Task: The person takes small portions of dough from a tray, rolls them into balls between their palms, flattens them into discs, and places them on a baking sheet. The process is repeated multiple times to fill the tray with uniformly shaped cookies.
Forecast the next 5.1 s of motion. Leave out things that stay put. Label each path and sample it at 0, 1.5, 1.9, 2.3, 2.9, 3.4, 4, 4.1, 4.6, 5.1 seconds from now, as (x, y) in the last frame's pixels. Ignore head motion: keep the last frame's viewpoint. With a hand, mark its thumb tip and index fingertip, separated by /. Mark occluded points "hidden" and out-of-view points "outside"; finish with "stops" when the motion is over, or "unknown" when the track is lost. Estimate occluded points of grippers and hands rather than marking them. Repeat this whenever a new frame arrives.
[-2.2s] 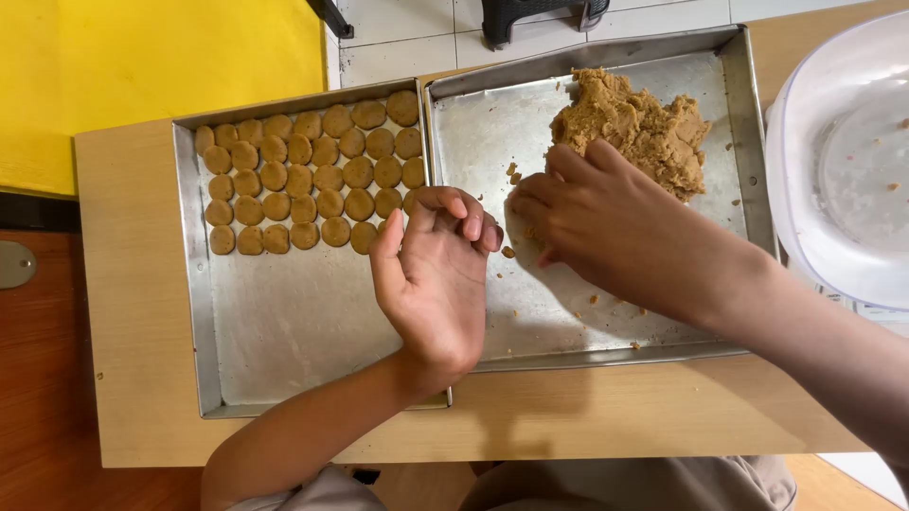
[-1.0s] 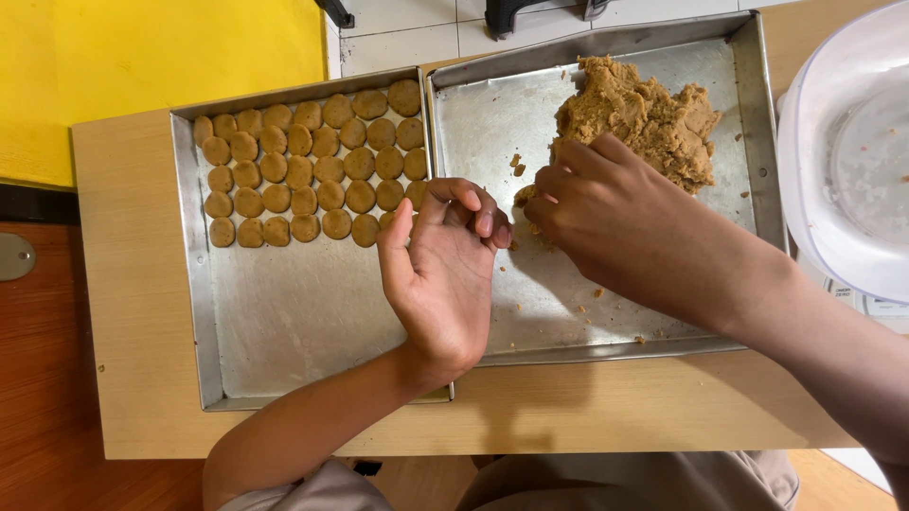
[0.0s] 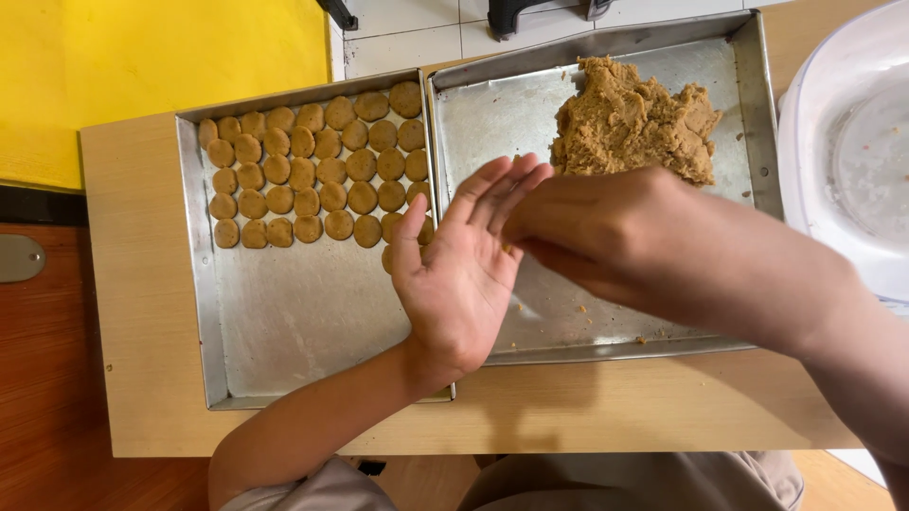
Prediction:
small piece of brown cookie dough: hidden (478, 258) (459, 257) (460, 252) (459, 250) (449, 246) hidden hidden hidden hidden
left hand: (422, 198)/(511, 161) (417, 192)/(519, 185) (397, 197)/(506, 184) (389, 199)/(493, 176) (387, 199)/(491, 177) (372, 209)/(462, 172) (393, 184)/(519, 143) (386, 187)/(510, 145) (388, 177)/(528, 146) (388, 177)/(529, 144)
right hand: (521, 269)/(514, 248) (542, 238)/(503, 233) (665, 174)/(568, 155) (589, 215)/(554, 202) (555, 220)/(548, 245) (556, 188)/(579, 214) (503, 276)/(463, 249) (508, 281)/(447, 261) (510, 343)/(441, 275) (504, 399)/(455, 282)

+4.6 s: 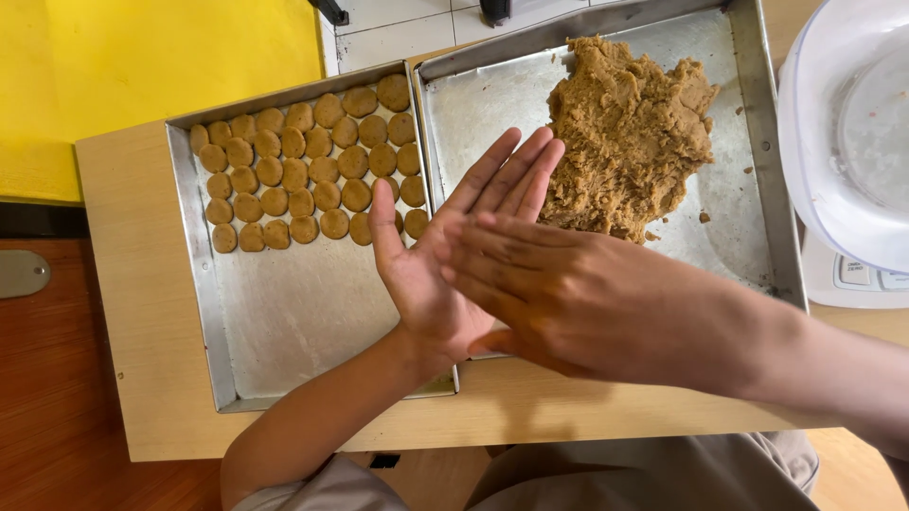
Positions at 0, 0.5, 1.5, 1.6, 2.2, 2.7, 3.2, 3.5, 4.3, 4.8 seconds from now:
left hand: (375, 174)/(518, 135) (374, 175)/(518, 134) (391, 174)/(550, 131) (393, 171)/(567, 146) (376, 168)/(546, 133) (389, 169)/(557, 144) (378, 170)/(546, 138) (389, 174)/(557, 148) (381, 170)/(544, 142) (392, 176)/(558, 151)
right hand: (506, 338)/(432, 272) (498, 395)/(446, 279) (549, 298)/(487, 223) (563, 250)/(460, 225) (587, 374)/(516, 304) (566, 312)/(501, 267) (521, 429)/(486, 316) (519, 401)/(480, 307) (519, 399)/(468, 299) (576, 375)/(520, 297)

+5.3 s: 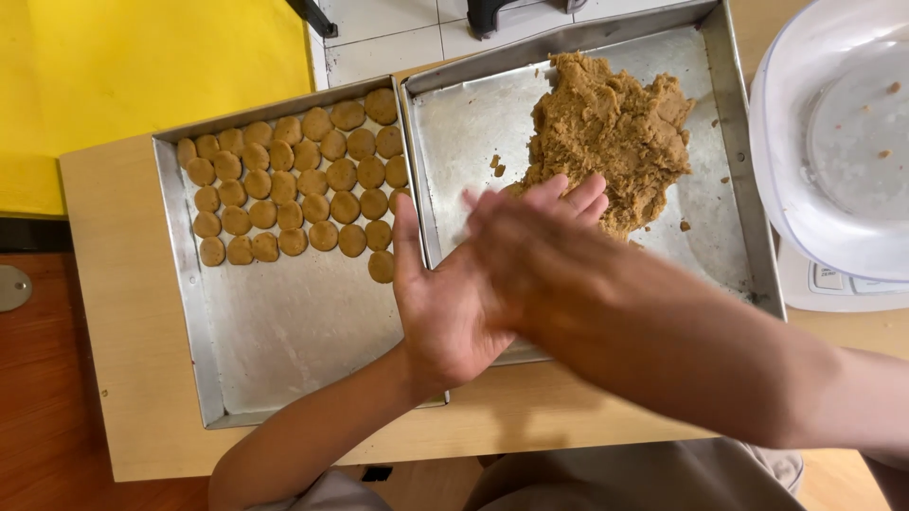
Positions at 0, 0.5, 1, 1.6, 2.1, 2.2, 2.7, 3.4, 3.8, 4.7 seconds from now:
small piece of brown cookie dough: hidden hidden (509, 250) (498, 261) (489, 271) (488, 271) (482, 275) (481, 293) (481, 303) (492, 267)
left hand: (403, 194)/(573, 177) (385, 192)/(561, 178) (411, 199)/(538, 199) (403, 195)/(557, 175) (406, 194)/(554, 175) (404, 199)/(557, 174) (403, 194)/(549, 171) (393, 194)/(544, 171) (390, 192)/(543, 166) (404, 194)/(555, 170)
right hand: (564, 295)/(494, 256) (551, 406)/(479, 340) (546, 298)/(499, 221) (544, 426)/(485, 356) (536, 339)/(491, 247) (560, 330)/(489, 279) (548, 319)/(487, 254) (526, 411)/(462, 348) (527, 434)/(468, 347) (578, 360)/(502, 283)

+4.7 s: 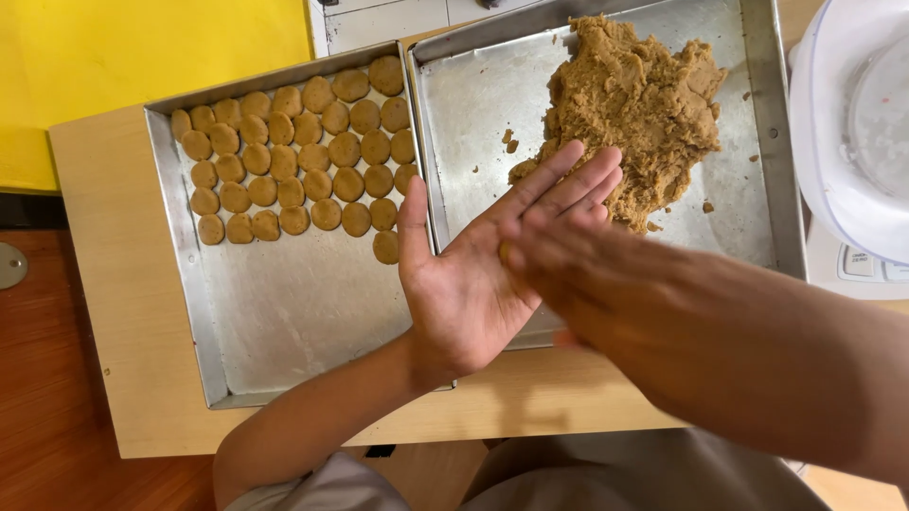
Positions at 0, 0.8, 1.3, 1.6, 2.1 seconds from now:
small piece of brown cookie dough: (508, 253) (525, 230) (496, 264) (495, 267) hidden
right hand: (598, 353)/(519, 270) (590, 336)/(524, 233) (603, 354)/(543, 235) (547, 355)/(493, 248) (562, 301)/(485, 259)

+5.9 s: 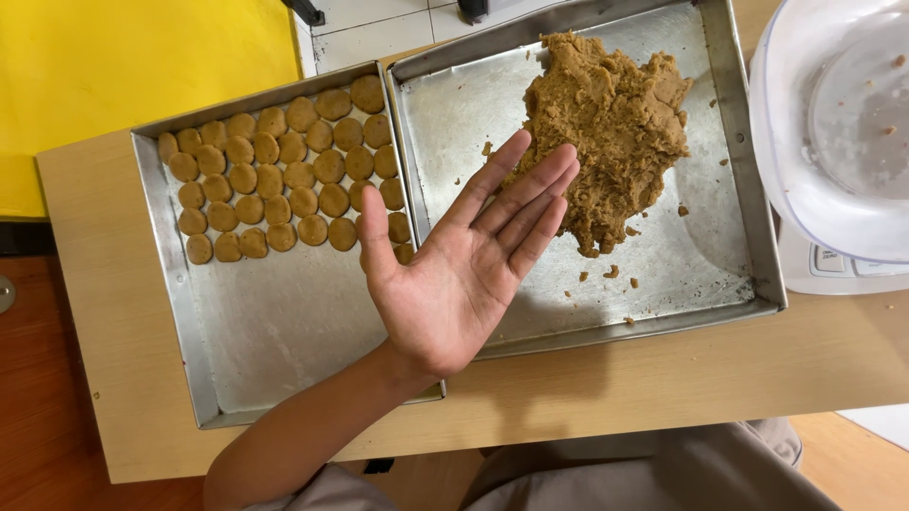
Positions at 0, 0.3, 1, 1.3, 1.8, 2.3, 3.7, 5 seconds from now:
small piece of brown cookie dough: hidden (644, 248) hidden hidden hidden hidden hidden (470, 272)
left hand: (366, 183)/(525, 142) (401, 186)/(535, 148) (426, 184)/(557, 151) (427, 172)/(554, 140) (394, 154)/(464, 133) (398, 156)/(500, 117) (416, 344)/(367, 203) (356, 195)/(483, 133)

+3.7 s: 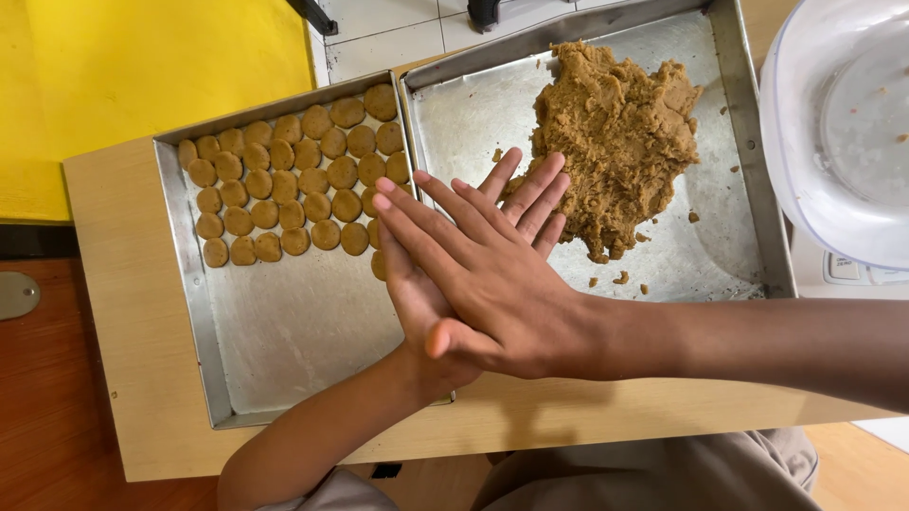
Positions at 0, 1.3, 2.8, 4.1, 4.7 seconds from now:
small piece of brown cookie dough: hidden (476, 274) (488, 284) (491, 301) (489, 306)
left hand: (422, 343)/(376, 206) (365, 199)/(489, 139) (380, 225)/(458, 139) (386, 222)/(514, 144) (385, 223)/(512, 150)
right hand: (432, 295)/(381, 183) (473, 285)/(463, 217) (513, 297)/(492, 263) (503, 313)/(492, 293) (489, 317)/(474, 305)

